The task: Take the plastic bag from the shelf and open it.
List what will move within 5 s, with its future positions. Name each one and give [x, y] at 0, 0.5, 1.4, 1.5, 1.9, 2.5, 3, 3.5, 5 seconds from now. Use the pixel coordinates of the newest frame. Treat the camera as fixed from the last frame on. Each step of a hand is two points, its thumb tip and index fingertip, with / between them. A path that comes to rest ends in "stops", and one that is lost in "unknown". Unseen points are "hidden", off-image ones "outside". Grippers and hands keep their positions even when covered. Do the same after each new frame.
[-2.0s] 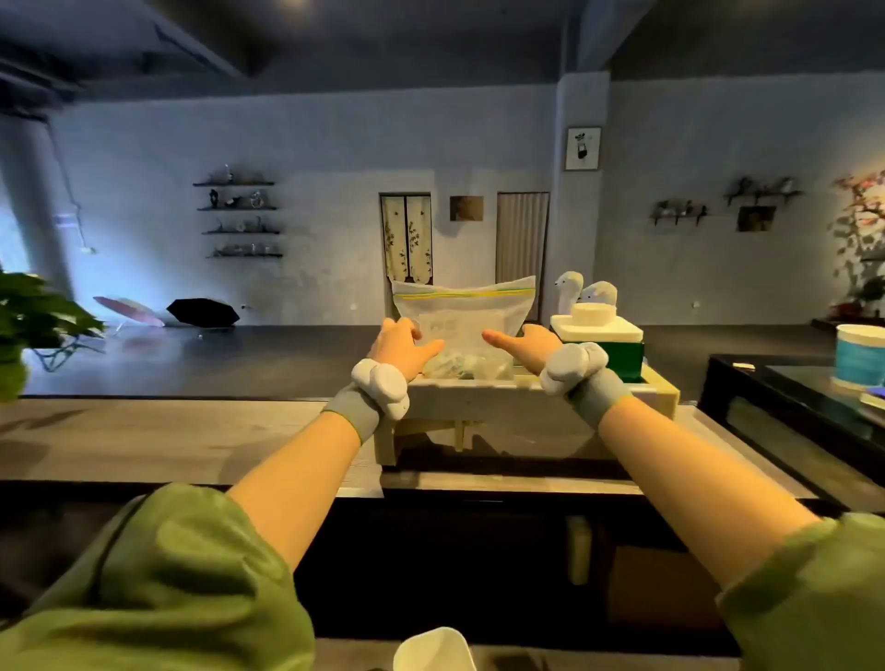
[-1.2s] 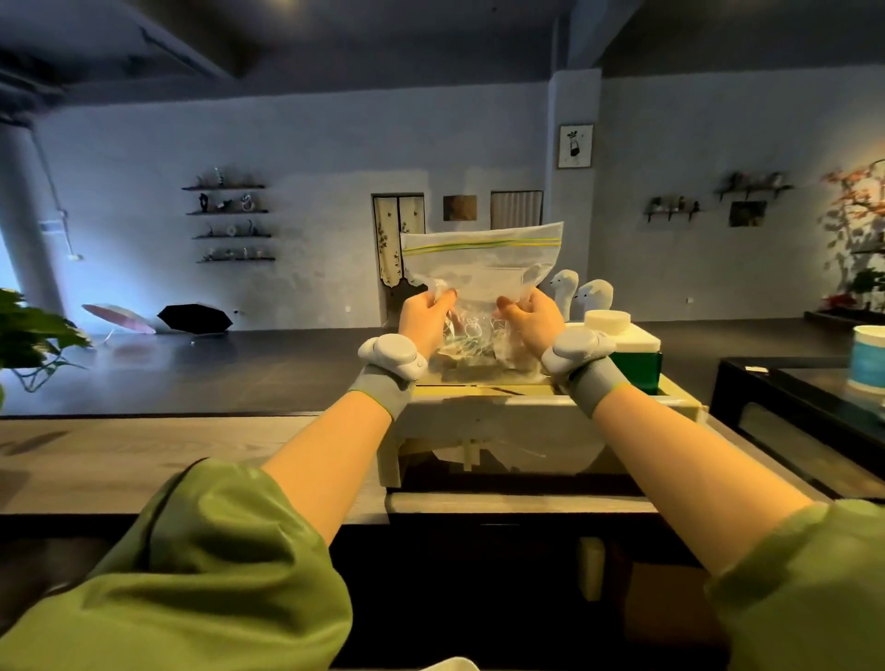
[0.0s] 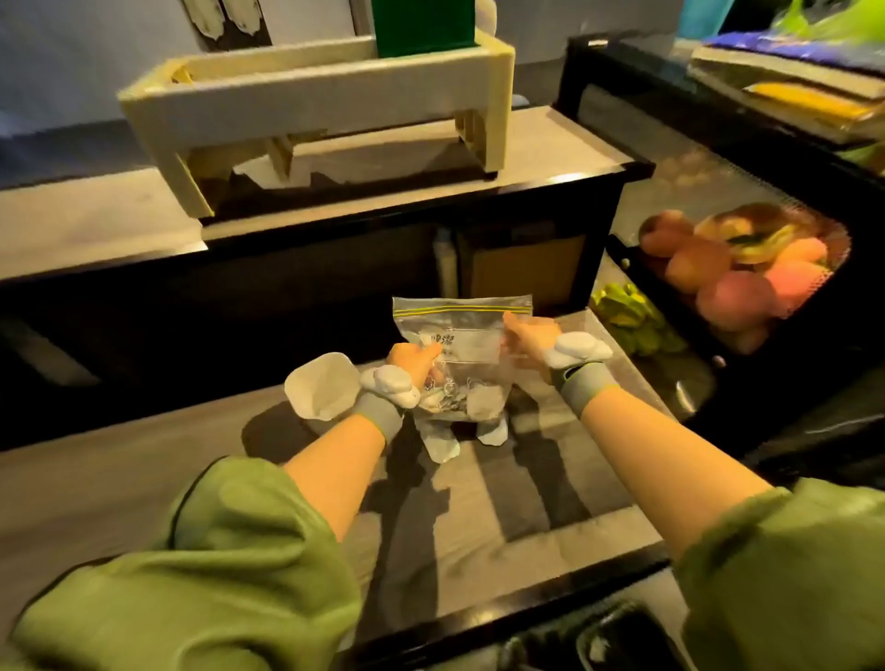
clear zip plastic bag: [463, 357] [458, 378] [461, 366] [461, 365] [462, 366] [468, 361] [477, 358] [451, 318] [460, 382]
loose pile of paper sheets: [463, 398] [459, 416] [459, 407] [459, 406] [460, 404] [464, 399] [468, 393] [450, 367] [462, 392]
left hand: [435, 351]/[440, 374] [435, 320]/[416, 307] [462, 319]/[471, 321] [468, 316]/[469, 325] [474, 322]/[469, 338] [419, 320]/[426, 321] [430, 314]/[441, 313] [431, 282]/[428, 275] [419, 349]/[413, 362]
right hand: [501, 316]/[504, 339] [482, 335]/[491, 349] [460, 302]/[467, 320] [464, 304]/[466, 318] [471, 313]/[466, 320] [501, 322]/[500, 320] [531, 292]/[520, 302] [446, 369]/[487, 310] [484, 331]/[486, 336]

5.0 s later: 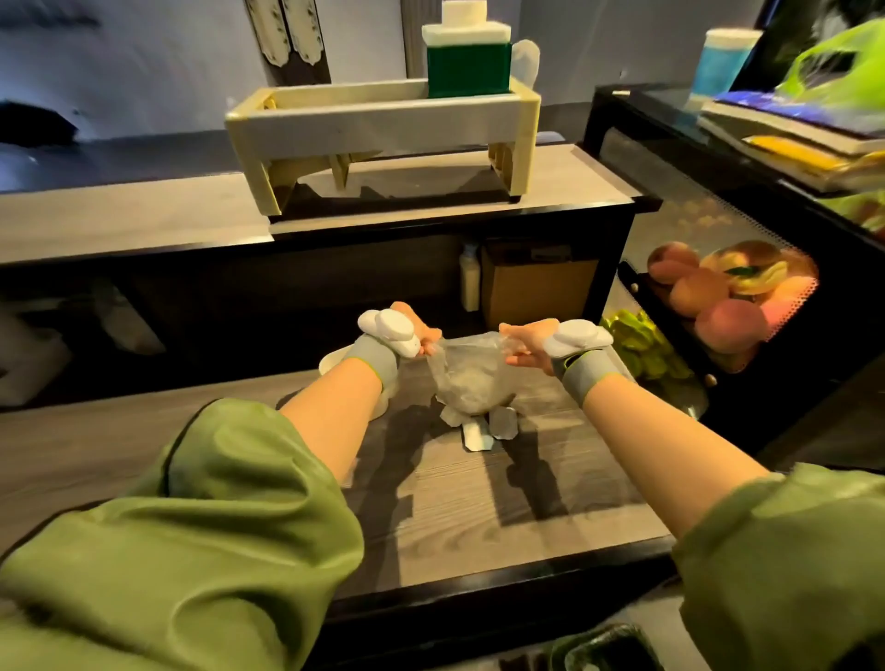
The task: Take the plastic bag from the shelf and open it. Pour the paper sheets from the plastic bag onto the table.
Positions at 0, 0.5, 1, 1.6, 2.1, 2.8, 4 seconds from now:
clear zip plastic bag: [472, 371] [506, 307] [582, 363] stops
white paper cup: [340, 367] [340, 367] [340, 367] [340, 367] [340, 367] [353, 359] [380, 315]
loose pile of paper sheets: [473, 389] [468, 408] stops
left hand: [438, 338]/[432, 346] [484, 239]/[482, 254] [574, 349]/[569, 365] [517, 342]/[509, 346] [325, 354]/[329, 353] [337, 390]/[334, 381] [356, 372]/[360, 366]
right hand: [496, 328]/[498, 334] [581, 234]/[560, 283] [626, 333]/[627, 353] [552, 332]/[550, 333] [403, 353]/[409, 341] [378, 336]/[377, 364] [385, 297]/[425, 302]

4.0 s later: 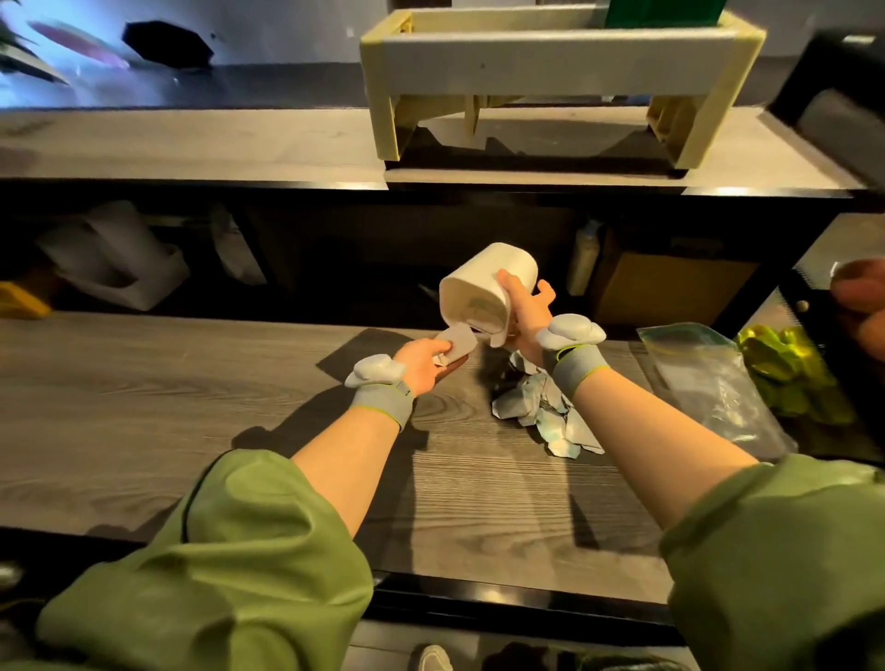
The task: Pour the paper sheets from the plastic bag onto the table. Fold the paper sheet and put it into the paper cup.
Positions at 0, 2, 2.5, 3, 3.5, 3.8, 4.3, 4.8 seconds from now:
white paper cup: [488, 292] [457, 337] stops
small stack of paper sheets: [458, 342] [420, 319] [505, 305] [549, 342] [529, 389] [532, 382] [561, 359] [576, 370]
left hand: [449, 347]/[452, 340] [407, 319]/[406, 299] [500, 315]/[511, 304] [556, 327]/[554, 339] [533, 386]/[532, 378] [538, 382]/[530, 374] [562, 362]/[559, 357] [582, 344]/[601, 360]
right hand: [496, 271]/[536, 282] [489, 322]/[500, 334] [516, 302]/[512, 297] [560, 349]/[566, 347] [587, 422]/[607, 407] [593, 412]/[613, 405] [619, 345]/[620, 351] [598, 355]/[587, 347]

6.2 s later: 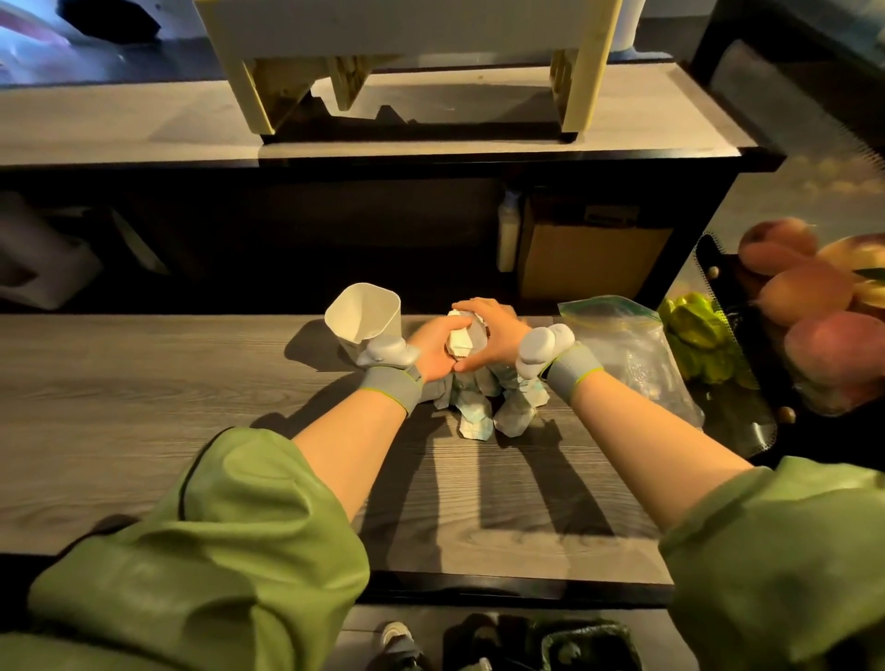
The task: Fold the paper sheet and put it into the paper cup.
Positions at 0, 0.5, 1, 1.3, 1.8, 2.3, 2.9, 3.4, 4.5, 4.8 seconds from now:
small stack of paper sheets: [463, 335] [461, 365] [459, 393] [465, 383] [462, 368] [454, 389] [453, 382] [443, 353] [358, 287] [349, 311]

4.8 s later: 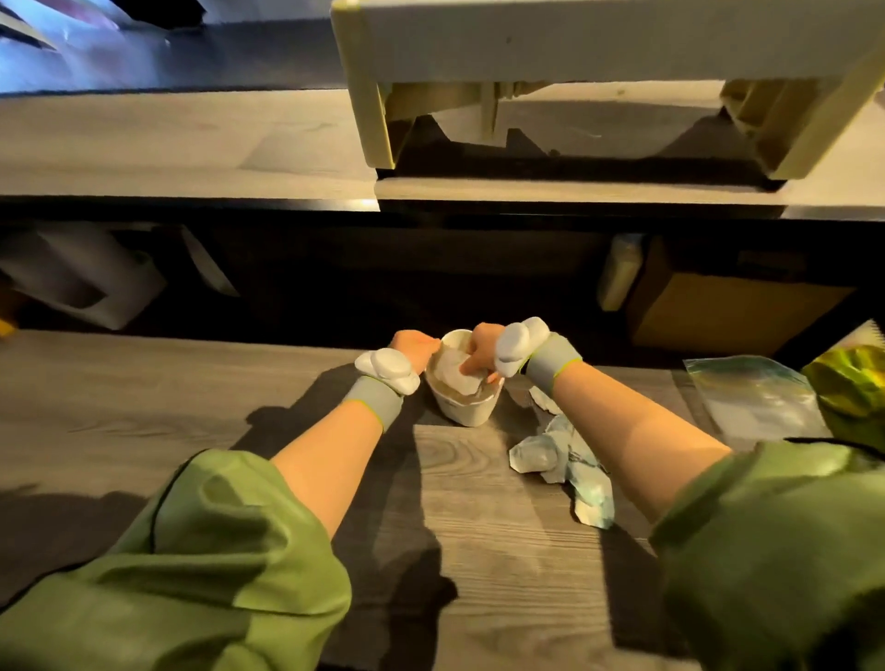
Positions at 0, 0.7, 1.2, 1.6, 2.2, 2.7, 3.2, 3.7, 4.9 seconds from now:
small stack of paper sheets: [458, 371] [445, 391] [460, 399] stops
small stack of paper sheets: hidden hidden hidden hidden hidden [550, 419] [610, 428] [605, 402] [553, 462]
left hand: [438, 347]/[446, 358] [428, 354]/[430, 363] [468, 321]/[474, 316] [559, 373]/[563, 376] [542, 458]/[521, 463] [558, 417]/[566, 419] [604, 395]/[644, 417] [594, 372]/[607, 378] [549, 439]/[568, 453]
right hand: [462, 368]/[469, 370] [453, 375]/[456, 364] [506, 346]/[501, 335] [619, 399]/[616, 393] [616, 430]/[638, 426] [637, 404]/[627, 403] [627, 402]/[609, 392] [618, 407]/[634, 408] [609, 472]/[627, 479]

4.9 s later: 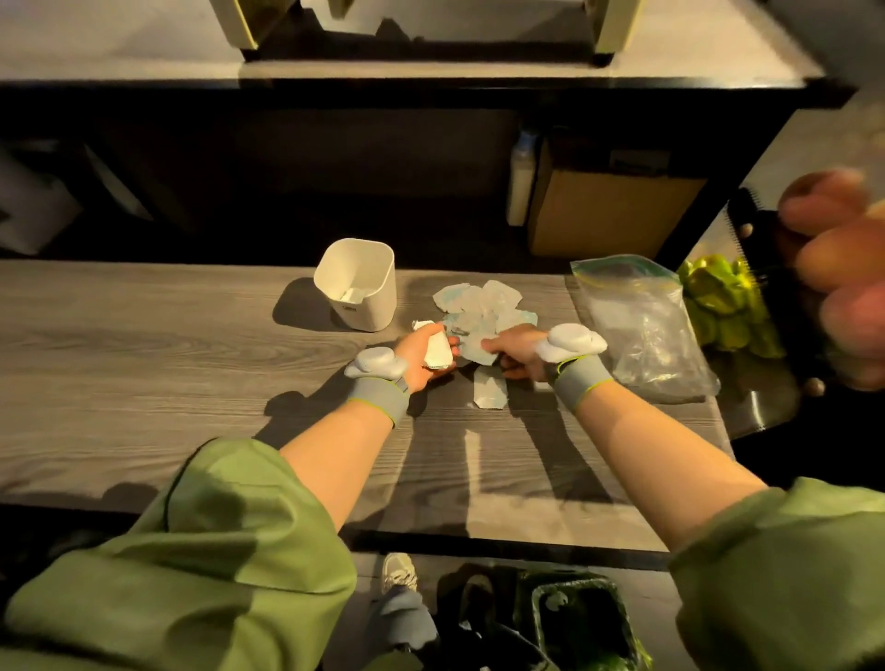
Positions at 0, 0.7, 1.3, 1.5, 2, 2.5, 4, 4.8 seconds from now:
small stack of paper sheets: [436, 346] [439, 302] [454, 322] [459, 338] [461, 338] [475, 312] [470, 299] [465, 293]
left hand: [435, 327]/[446, 335] [458, 295]/[467, 294] [461, 315]/[470, 313] [462, 330]/[470, 325] [469, 327]/[476, 327] [482, 290]/[494, 300] [452, 268]/[476, 282] [467, 264]/[483, 281]
right hand: [484, 351]/[493, 352] [443, 334]/[453, 266] [495, 309]/[505, 290] [525, 331]/[539, 338] [524, 339]/[536, 334] [521, 300]/[514, 292] [474, 306]/[480, 290] [466, 285]/[484, 282]

